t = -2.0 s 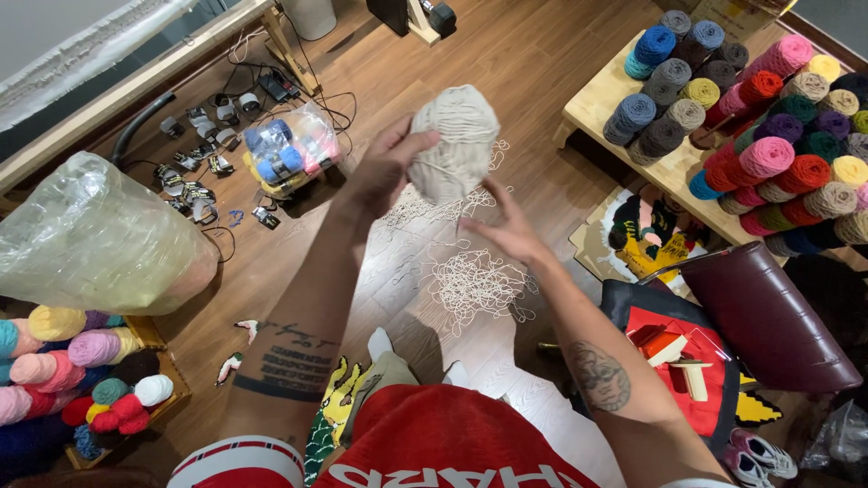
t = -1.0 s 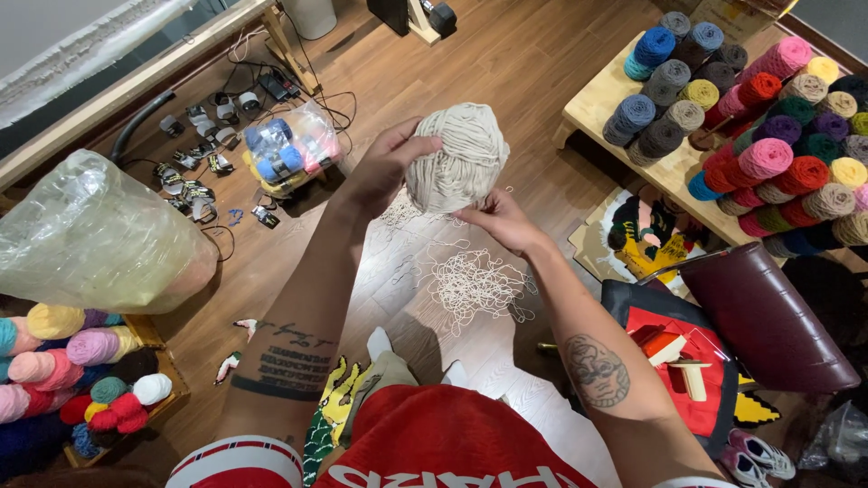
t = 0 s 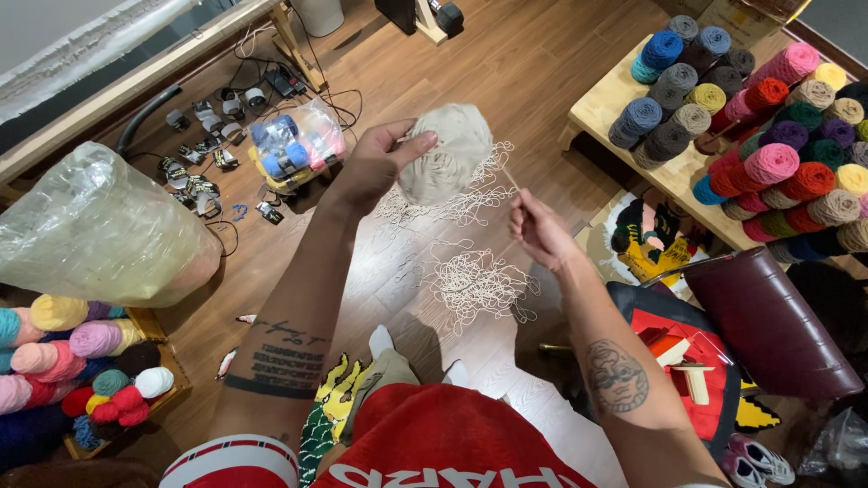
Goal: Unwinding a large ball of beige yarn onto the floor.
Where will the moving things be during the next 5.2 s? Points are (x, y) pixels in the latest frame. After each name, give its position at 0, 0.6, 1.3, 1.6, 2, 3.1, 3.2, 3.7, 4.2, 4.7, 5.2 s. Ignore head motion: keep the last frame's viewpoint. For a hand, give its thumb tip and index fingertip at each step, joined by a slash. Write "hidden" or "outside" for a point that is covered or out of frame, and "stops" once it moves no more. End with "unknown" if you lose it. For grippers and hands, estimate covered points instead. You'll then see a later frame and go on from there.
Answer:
large ball of beige yarn: (445, 153) (466, 167) (496, 173) (517, 214) (545, 206) (535, 215) (527, 231) (536, 191) (600, 175) (576, 162) (617, 194)
left hand: (442, 142)/(447, 131) (462, 138)/(462, 132) (468, 232)/(455, 184) (384, 172)/(391, 170) (270, 178)/(268, 183) (418, 155)/(429, 155) (385, 135)/(394, 130) (455, 216)/(447, 175) (527, 232)/(538, 214) (550, 247)/(550, 263) (371, 162)/(383, 169)
right hand: (522, 190)/(511, 205) (445, 255)/(428, 223) (497, 189)/(514, 147) (523, 238)/(504, 191) (543, 214)/(550, 182) (539, 217)/(530, 188) (538, 225)/(524, 183) (540, 197)/(543, 151) (612, 168)/(586, 153) (581, 153)/(598, 133) (620, 177)/(602, 166)

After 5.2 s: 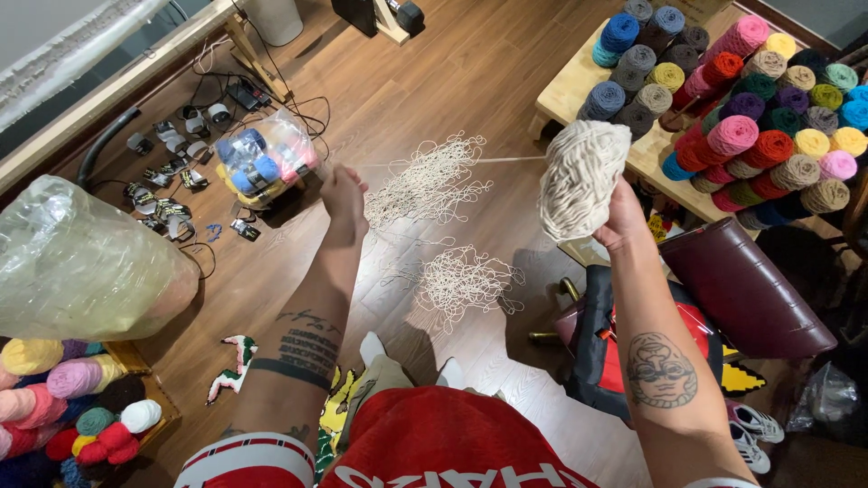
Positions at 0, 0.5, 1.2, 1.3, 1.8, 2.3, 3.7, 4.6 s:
large ball of beige yarn: (583, 179) (601, 152) (503, 221) (512, 241) (556, 165) (508, 181) (499, 198) (464, 157)
left hand: (341, 169)/(355, 175) (332, 197)/(345, 203) (500, 203)/(515, 193) (492, 184)/(513, 189) (423, 206)/(407, 186) (483, 207)/(504, 199) (472, 254)/(457, 211) (421, 184)/(435, 172)
right hand: (583, 162)/(566, 153) (615, 152)/(603, 143) (504, 195)/(487, 202) (513, 219)/(502, 217) (561, 158)/(572, 144) (520, 165)/(500, 174) (512, 186)/(505, 169) (486, 145)/(469, 143)

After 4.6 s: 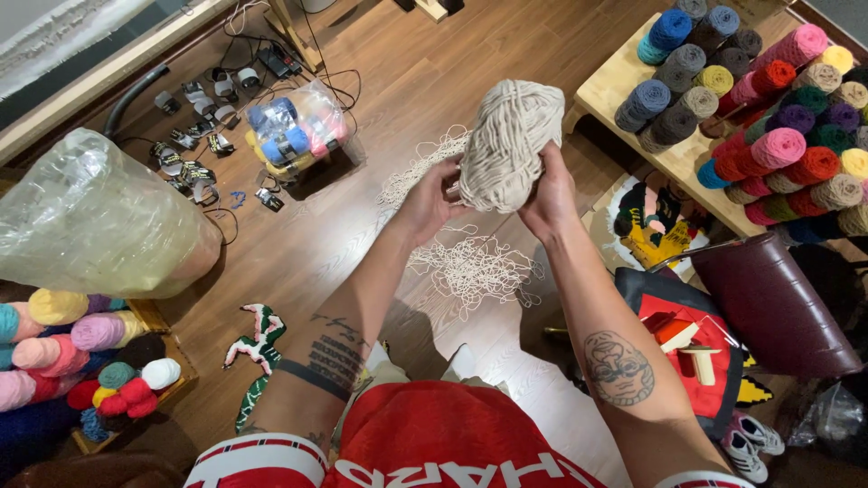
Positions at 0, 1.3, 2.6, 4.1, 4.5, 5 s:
large ball of beige yarn: (510, 145) (416, 105) (395, 144) (373, 141) (294, 95) (346, 171)
left hand: (460, 169)/(473, 157) (427, 195)/(437, 203) (387, 173)/(391, 180) (367, 128)/(363, 111) (290, 85)/(289, 77) (328, 151)/(343, 139)
right hand: (536, 135)/(515, 131) (436, 128)/(438, 66) (405, 128)/(398, 109) (423, 125)/(415, 121) (446, 241)/(461, 249) (362, 208)/(350, 173)

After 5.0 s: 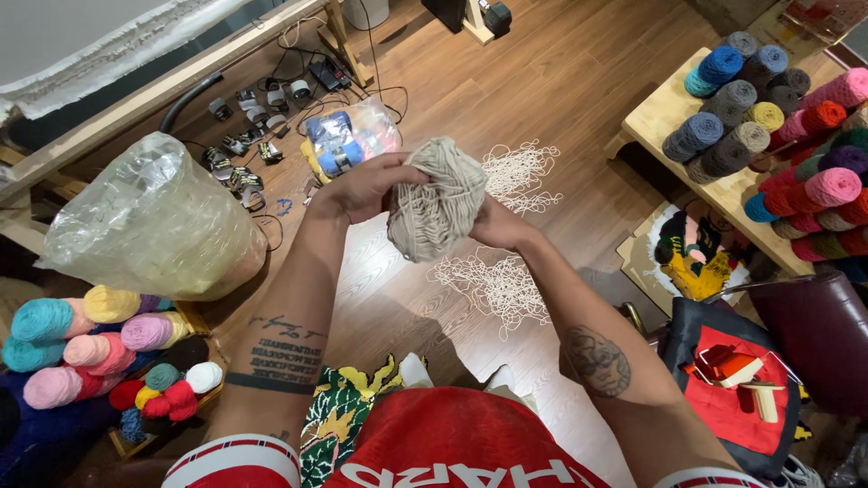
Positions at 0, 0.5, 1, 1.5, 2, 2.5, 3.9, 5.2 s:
large ball of beige yarn: (437, 198) (369, 182) (342, 138) (342, 138) (295, 189) (370, 133) (314, 113) (377, 168)
left hand: (424, 179)/(435, 167) (377, 169)/(374, 148) (335, 127)/(334, 115) (319, 118)/(320, 105) (304, 167)/(294, 154) (344, 98)/(353, 93) (308, 105)/(302, 84) (365, 122)/(365, 120)
right hand: (445, 234)/(435, 199) (517, 187)/(511, 200) (523, 214)/(528, 206) (394, 218)/(392, 221) (523, 123)/(517, 137) (362, 233)/(361, 194) (424, 150)/(424, 160) (463, 111)/(456, 135)

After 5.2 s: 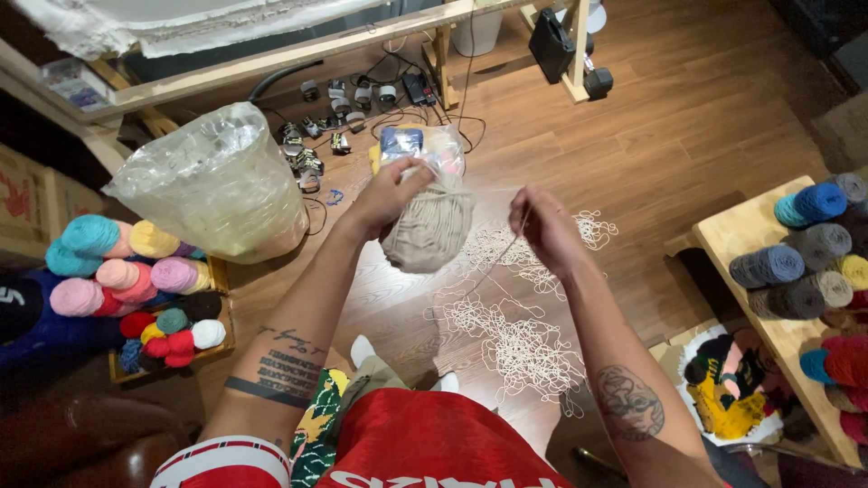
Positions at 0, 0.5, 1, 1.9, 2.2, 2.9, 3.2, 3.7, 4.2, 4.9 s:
large ball of beige yarn: (429, 224) (412, 227) (453, 188) (418, 171) (413, 180) (434, 183) (440, 191) (399, 189) (444, 171) (384, 180)
left hand: (432, 178)/(432, 173) (424, 219)/(427, 192) (437, 171)/(437, 144) (413, 151)/(398, 125) (408, 167)/(402, 136) (431, 155)/(426, 133) (442, 195)/(435, 145) (386, 208)/(399, 151) (426, 183)/(428, 116) (392, 178)/(380, 141)
right hand: (532, 190)/(517, 209) (608, 219)/(599, 227) (420, 272)/(423, 249) (482, 240)/(515, 196) (470, 227)/(465, 229) (453, 257)/(467, 203) (432, 238)/(424, 229) (562, 212)/(563, 229) (422, 262)/(431, 208) (540, 224)/(540, 240)

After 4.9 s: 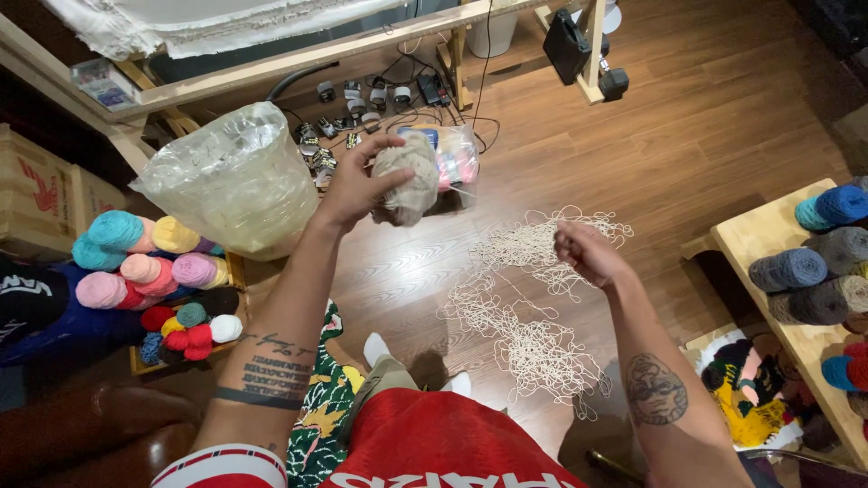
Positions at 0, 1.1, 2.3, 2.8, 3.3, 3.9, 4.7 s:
large ball of beige yarn: (406, 179) (457, 201) (454, 174) (456, 162) (459, 200) (394, 143) (392, 158)
left hand: (413, 177)/(402, 141) (448, 192)/(452, 160) (454, 169)/(452, 151) (454, 163)/(451, 144) (450, 176)/(459, 166) (382, 132)/(388, 115) (386, 152)/(399, 132)
right hand: (558, 226)/(558, 242) (451, 266)/(447, 218) (472, 260)/(486, 207) (441, 247)/(455, 214) (484, 194)/(518, 166) (534, 269)/(542, 277) (536, 223)/(533, 231)

